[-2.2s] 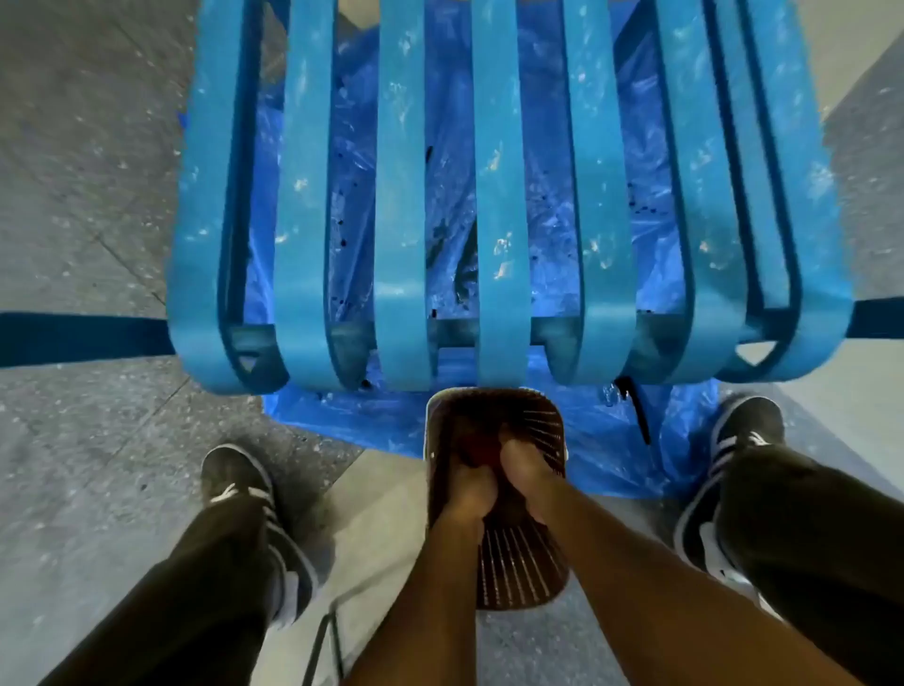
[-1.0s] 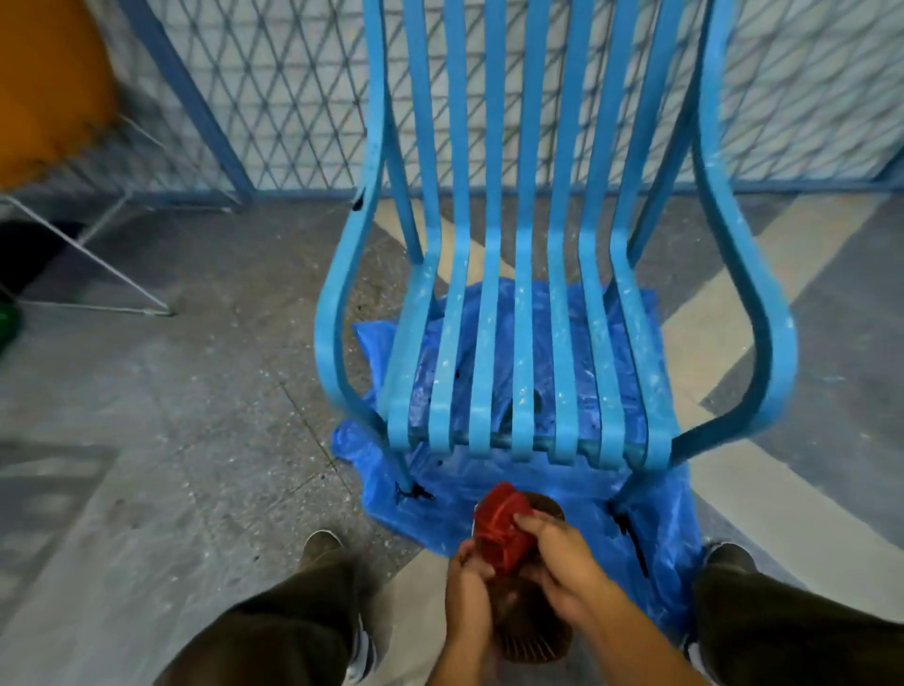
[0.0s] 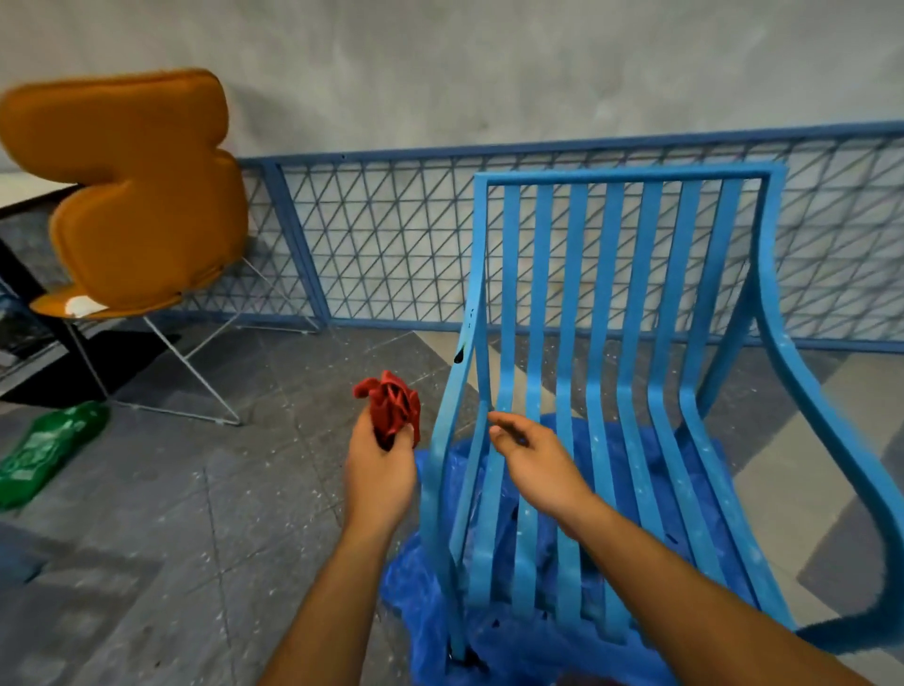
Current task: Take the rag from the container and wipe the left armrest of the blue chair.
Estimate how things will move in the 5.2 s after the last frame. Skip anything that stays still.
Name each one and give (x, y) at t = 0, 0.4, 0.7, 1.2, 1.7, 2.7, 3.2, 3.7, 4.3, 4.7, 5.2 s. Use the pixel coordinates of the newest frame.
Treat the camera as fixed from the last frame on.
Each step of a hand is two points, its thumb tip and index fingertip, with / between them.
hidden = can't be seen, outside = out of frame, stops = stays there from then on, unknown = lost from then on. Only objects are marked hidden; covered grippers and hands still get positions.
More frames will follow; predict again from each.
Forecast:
red rag: (391, 406) (464, 385) (452, 346) (479, 280) (475, 331) (480, 303) (480, 328) (469, 383) (451, 442) (470, 378) (480, 300)
left hand: (409, 424)/(403, 394) (446, 407)/(455, 363) (432, 358)/(441, 324) (463, 287)/(472, 261) (458, 341)/(475, 318) (462, 319)/(477, 282) (466, 342)/(482, 304) (457, 393)/(477, 367) (432, 457)/(461, 401) (458, 395)/(470, 350) (468, 314)/(467, 277)
right hand: (494, 427)/(487, 413) (482, 397)/(467, 370) (497, 372)/(484, 345) (495, 353)/(484, 342) (494, 376)/(477, 362) (441, 394)/(449, 399) (439, 393)/(449, 403) (503, 400)/(485, 427) (499, 390)/(472, 423) (507, 369)/(478, 391) (507, 311)/(469, 345)

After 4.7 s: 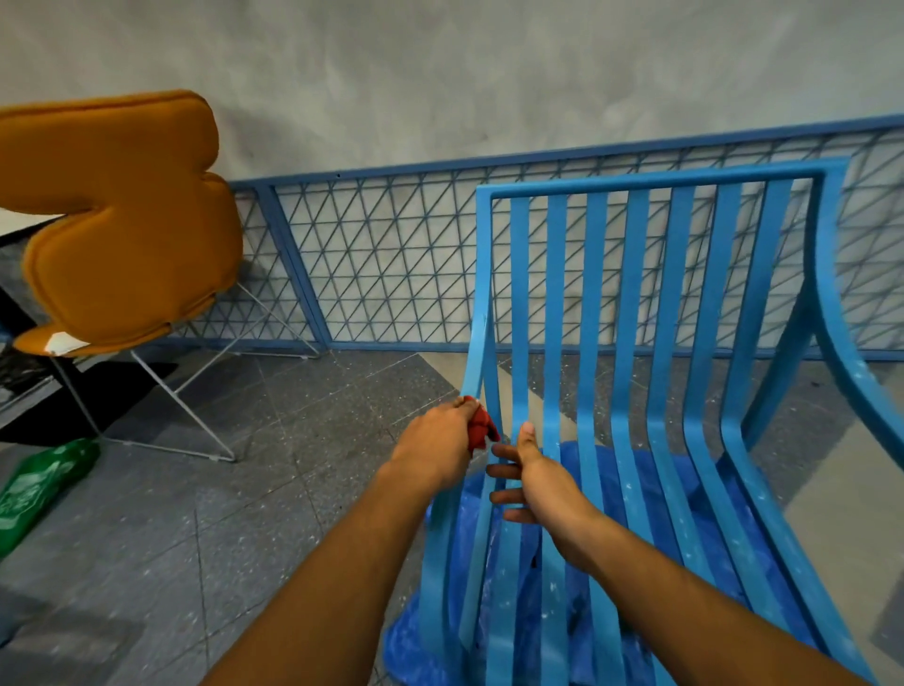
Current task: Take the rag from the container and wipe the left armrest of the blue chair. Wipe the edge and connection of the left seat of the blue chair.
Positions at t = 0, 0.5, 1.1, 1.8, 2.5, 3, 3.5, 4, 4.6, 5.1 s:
red rag: (479, 426) (487, 330) (491, 352) (467, 491) (455, 602) (454, 626) (454, 514) (434, 602) (521, 617) (529, 556)
left hand: (465, 447)/(478, 391) (474, 346)/(472, 303) (474, 369)/(491, 328) (447, 507)/(477, 450) (443, 608)/(419, 563) (437, 632)/(447, 557) (447, 537)/(440, 489) (426, 631)/(421, 576) (511, 661)/(508, 594) (517, 583)/(520, 539)
right hand: (524, 419)/(489, 443) (520, 345)/(476, 384) (531, 354)/(483, 395) (533, 398)/(493, 466) (454, 577)/(445, 587) (460, 606)/(443, 626) (529, 525)/(503, 555) (555, 584)/(535, 612) (571, 643)/(563, 587) (583, 593)/(558, 564)

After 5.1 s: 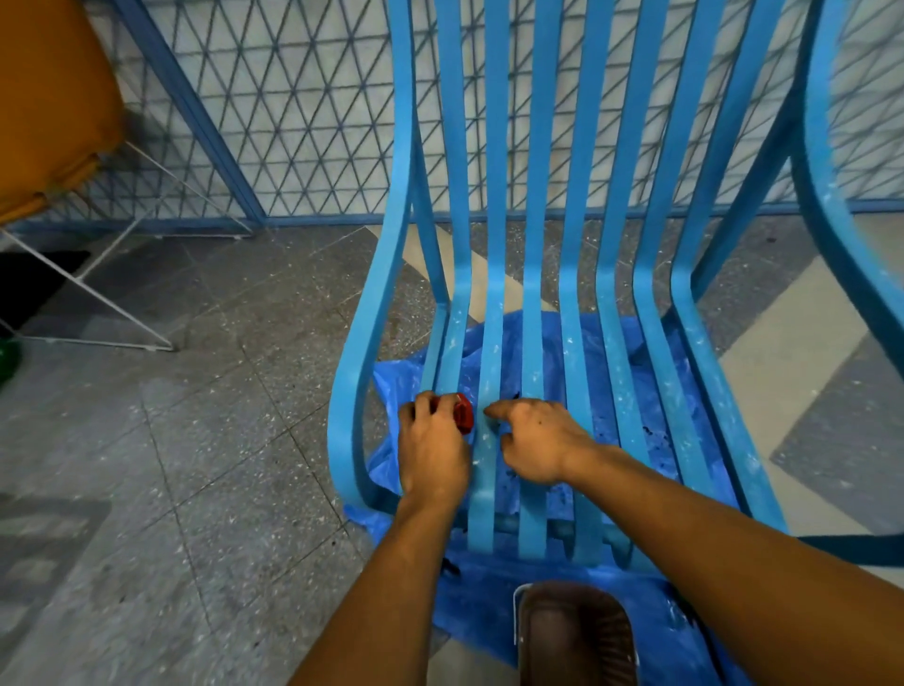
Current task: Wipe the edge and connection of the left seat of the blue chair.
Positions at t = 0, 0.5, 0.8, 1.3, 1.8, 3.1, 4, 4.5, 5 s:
red rag: (460, 413) (452, 446) (446, 503) (462, 444) (459, 394) (442, 440) (455, 362) (472, 288) (470, 325)
left hand: (447, 438)/(452, 398) (433, 480)/(443, 421) (438, 539)/(441, 471) (445, 463)/(445, 413) (448, 413)/(443, 375) (442, 446)/(416, 422) (448, 377)/(437, 356) (457, 286)/(463, 277) (458, 341)/(463, 322)
right hand: (510, 442)/(489, 418) (496, 443)/(480, 415) (512, 455)/(493, 431) (530, 429)/(502, 398) (510, 403)/(495, 386) (508, 399)/(497, 389) (502, 367)/(506, 371) (494, 358)/(503, 358) (493, 356)/(501, 356)

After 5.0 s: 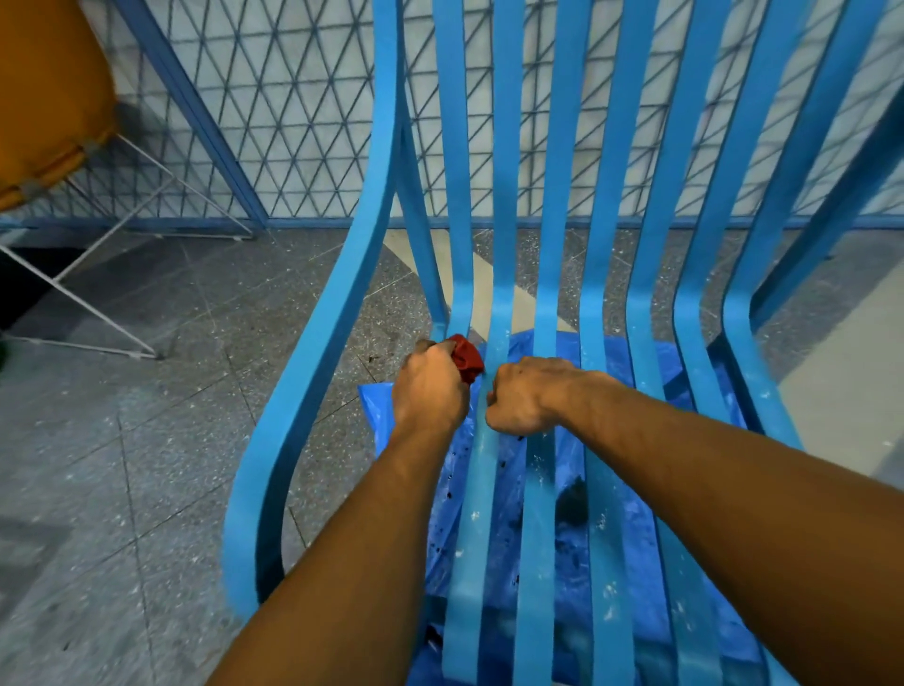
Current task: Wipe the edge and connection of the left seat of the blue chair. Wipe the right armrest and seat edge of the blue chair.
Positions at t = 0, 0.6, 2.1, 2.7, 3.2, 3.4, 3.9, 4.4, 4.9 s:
red rag: (466, 358) (475, 345) (443, 484) (445, 607) outside hidden hidden outside outside
left hand: (450, 378)/(458, 353) (458, 357)/(476, 330) (430, 523)/(448, 459) (419, 652)/(442, 561) outside unknown
right hand: (491, 405)/(501, 403) (486, 405)/(502, 404) (499, 445)/(493, 390) outside/(550, 591) unknown

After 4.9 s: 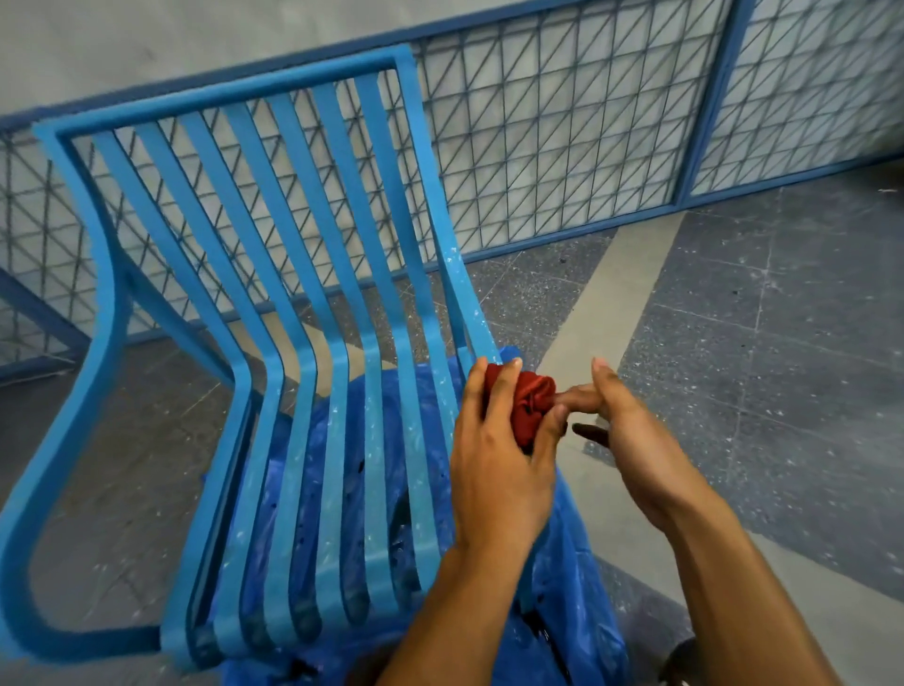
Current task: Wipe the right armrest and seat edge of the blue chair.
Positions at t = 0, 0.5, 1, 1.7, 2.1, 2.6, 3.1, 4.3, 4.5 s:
red rag: (523, 402) (414, 410) (532, 397) (538, 368) (447, 349) (536, 416) (481, 400) (452, 235) (457, 268)
left hand: (568, 402)/(520, 352) (421, 400)/(394, 383) (536, 421)/(517, 372) (528, 375)/(521, 332) (443, 352)/(432, 323) (522, 443)/(536, 391) (474, 419)/(471, 369) (431, 240)/(449, 206) (432, 268)/(458, 242)
right hand: (598, 361)/(543, 408) (590, 344)/(526, 362) (599, 340)/(526, 377) (580, 327)/(510, 353) (604, 331)/(532, 342) (596, 327)/(517, 349) (594, 334)/(516, 349) (567, 349)/(505, 352) (594, 366)/(532, 367)

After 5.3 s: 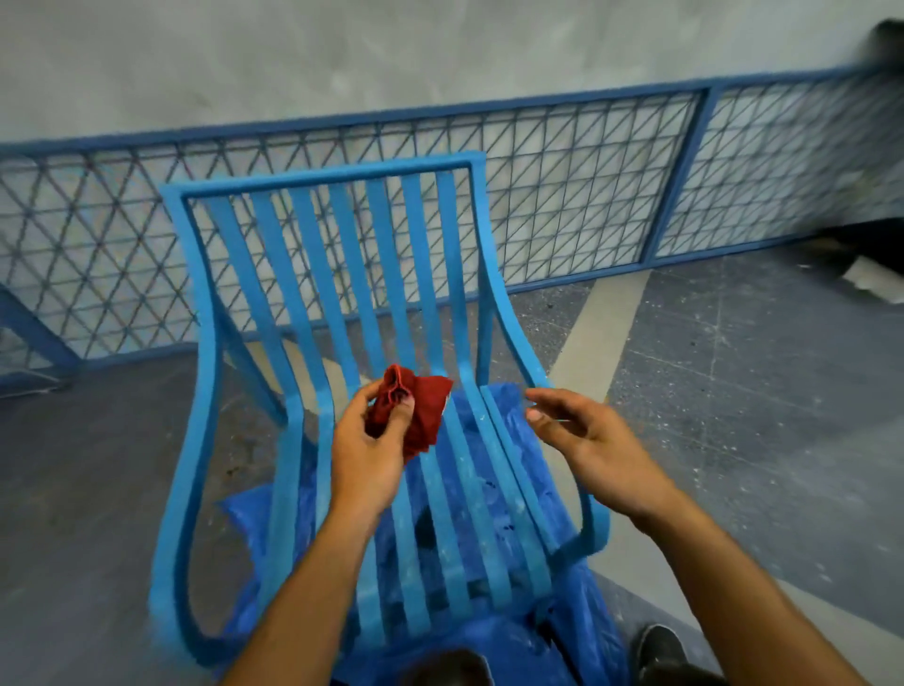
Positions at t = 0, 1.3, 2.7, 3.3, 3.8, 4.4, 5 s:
red rag: (411, 407) (478, 398) (488, 348) (516, 394) (554, 368) (467, 465) (522, 530)
left hand: (404, 399)/(395, 379) (505, 402)/(471, 385) (476, 356)/(491, 330) (491, 407)/(517, 385) (535, 383)/(559, 353) (471, 454)/(442, 431) (566, 551)/(531, 514)
right hand: (530, 417)/(522, 398) (512, 415)/(559, 388) (549, 387)/(566, 384) (571, 383)/(572, 386) (577, 378)/(569, 387) (538, 373)/(549, 402) (545, 368)/(550, 402)

